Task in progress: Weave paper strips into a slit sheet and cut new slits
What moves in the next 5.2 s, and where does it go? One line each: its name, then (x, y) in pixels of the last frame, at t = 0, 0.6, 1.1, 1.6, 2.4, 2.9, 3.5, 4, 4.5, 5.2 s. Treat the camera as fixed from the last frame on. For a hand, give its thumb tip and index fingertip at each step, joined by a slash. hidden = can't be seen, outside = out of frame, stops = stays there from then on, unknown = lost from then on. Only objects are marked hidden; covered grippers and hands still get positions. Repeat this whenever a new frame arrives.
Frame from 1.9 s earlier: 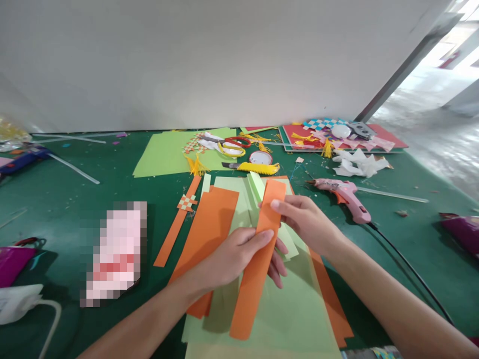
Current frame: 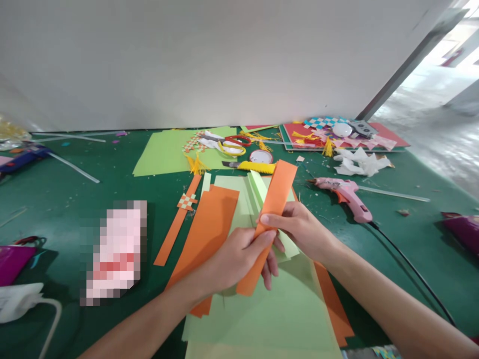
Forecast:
folded orange paper strip: (267, 227) (266, 229) (269, 225) (275, 216) (277, 210) (280, 202) (282, 199) (282, 200) (282, 200) (272, 187)
left hand: (276, 230)/(278, 261) (277, 228)/(282, 258) (276, 231)/(285, 260) (278, 235)/(286, 262) (278, 235)/(289, 263) (278, 236)/(289, 260) (278, 238)/(289, 262) (278, 243)/(289, 265) (278, 237)/(295, 261) (272, 228)/(283, 252)
right hand: (261, 218)/(265, 233) (260, 217)/(265, 232) (263, 214)/(267, 231) (265, 212)/(271, 226) (264, 212)/(271, 228) (264, 214)/(268, 223) (266, 212)/(267, 222) (266, 213)/(267, 221) (267, 213)/(267, 223) (265, 219)/(272, 234)

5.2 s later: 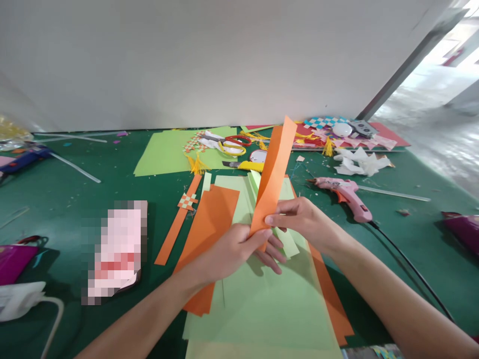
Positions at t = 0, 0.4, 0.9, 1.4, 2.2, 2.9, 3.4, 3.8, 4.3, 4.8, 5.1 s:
folded orange paper strip: (272, 186) (270, 186) (271, 183) (264, 195) (270, 199) (272, 206) (273, 206) (273, 208) (273, 211) (264, 215) (263, 214)
left hand: (272, 227)/(282, 251) (276, 240)/(285, 251) (274, 234)/(280, 244) (272, 228)/(282, 245) (269, 222)/(276, 241) (270, 228)/(269, 252) (272, 228)/(269, 254) (269, 227)/(266, 254) (272, 228)/(278, 250) (267, 221)/(272, 243) (267, 222)/(270, 241)
right hand: (265, 218)/(271, 233) (266, 220)/(276, 234) (266, 216)/(277, 228) (266, 224)/(278, 231) (271, 213)/(278, 222) (262, 217)/(268, 226) (263, 217)/(267, 226) (262, 218)/(266, 227) (270, 211)/(272, 218) (263, 217)/(269, 228) (266, 217)/(274, 227)

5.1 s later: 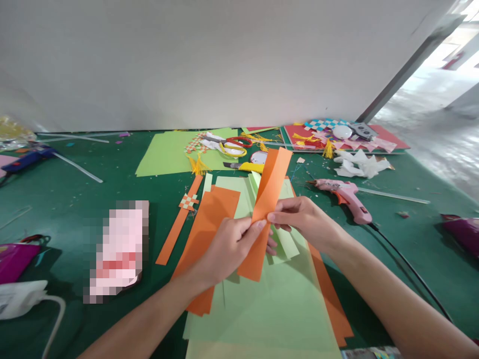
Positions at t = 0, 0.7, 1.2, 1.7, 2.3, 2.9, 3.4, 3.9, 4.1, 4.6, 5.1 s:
folded orange paper strip: (264, 214) (270, 227) (263, 235) (263, 239) (258, 253) (258, 261) (255, 275) (250, 268) (248, 264) (248, 270) (250, 277)
left hand: (268, 223)/(271, 241) (275, 231)/(279, 257) (274, 227)/(278, 247) (275, 228)/(279, 251) (269, 221)/(276, 245) (275, 229)/(282, 259) (274, 228)/(276, 251) (269, 223)/(274, 247) (267, 220)/(268, 240) (267, 226)/(243, 244) (275, 229)/(277, 260)
right hand: (267, 217)/(275, 227) (274, 208)/(281, 216) (265, 218)/(268, 228) (277, 204)/(288, 216) (272, 207)/(283, 218) (279, 198)/(280, 206) (270, 209)/(279, 221) (269, 213)/(274, 219) (271, 222)/(275, 226) (274, 232)/(276, 240) (288, 220)/(291, 224)

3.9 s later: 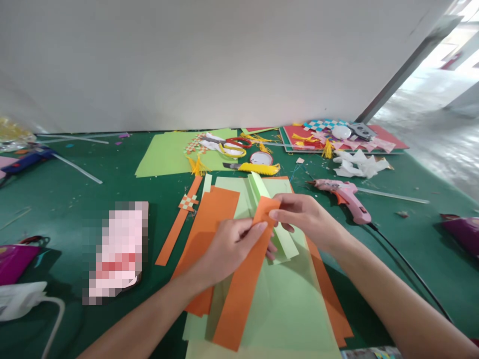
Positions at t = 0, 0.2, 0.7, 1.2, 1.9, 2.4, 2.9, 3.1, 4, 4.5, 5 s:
folded orange paper strip: (249, 268) (246, 265) (247, 271) (249, 277) (247, 265) (246, 261) (243, 255) (243, 255) (241, 250) (241, 250) (245, 257)
left hand: (268, 223)/(272, 248) (266, 220)/(267, 241) (266, 226)/(242, 245) (274, 230)/(275, 260) (265, 218)/(271, 244) (263, 216)/(268, 239) (256, 207)/(264, 224) (255, 206)/(263, 224) (252, 205)/(258, 220) (251, 204)/(259, 221) (257, 209)/(263, 226)
right hand: (268, 214)/(273, 220) (270, 222)/(274, 226) (272, 232)/(275, 241) (286, 221)/(289, 224) (279, 200)/(282, 208) (275, 203)/(279, 208) (279, 197)/(274, 204) (277, 201)/(277, 207) (283, 201)/(280, 196) (280, 201)/(274, 188) (272, 198)/(265, 206)

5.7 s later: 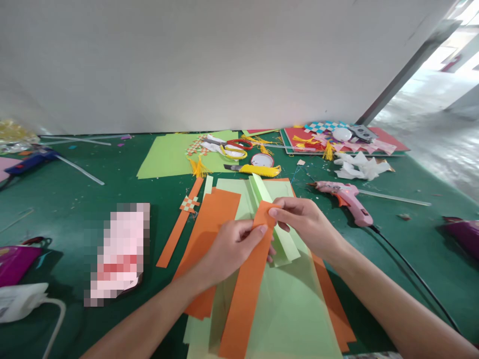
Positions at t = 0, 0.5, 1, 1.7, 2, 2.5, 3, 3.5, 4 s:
folded orange paper strip: (251, 276) (250, 278) (250, 280) (245, 276) (246, 279) (244, 282) (256, 271) (267, 279) (263, 267)
left hand: (270, 224)/(272, 247) (269, 224)/(273, 246) (271, 226)/(274, 253) (269, 223)/(268, 246) (272, 227)/(266, 251) (273, 228)/(271, 259) (263, 219)/(244, 239) (261, 218)/(237, 237) (251, 210)/(226, 229)
right hand: (270, 210)/(277, 222) (269, 211)/(281, 226) (268, 211)/(273, 223) (270, 227)/(278, 233) (275, 228)/(275, 232) (287, 212)/(289, 214) (269, 220)/(272, 222) (268, 229)/(271, 231) (267, 237)/(267, 236)

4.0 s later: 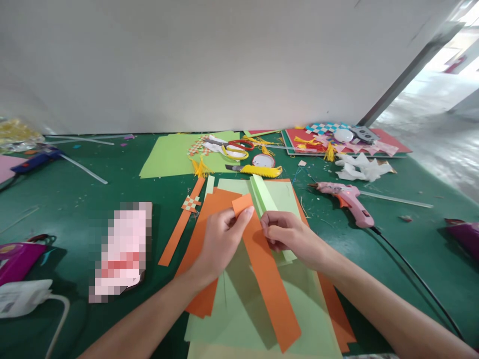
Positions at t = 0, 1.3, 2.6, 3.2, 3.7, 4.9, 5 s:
folded orange paper strip: (264, 266) (265, 247) (261, 238) (247, 220) (260, 236) (248, 212) (248, 211)
left hand: (253, 210)/(228, 228) (262, 213)/(233, 229) (259, 213)/(235, 232) (242, 197)/(218, 218) (264, 218)/(245, 231) (257, 210)/(240, 228) (263, 216)/(253, 229)
right hand: (268, 236)/(268, 236) (260, 221)/(272, 229) (268, 225)/(272, 227) (267, 222)/(271, 227) (268, 224)/(271, 228) stops

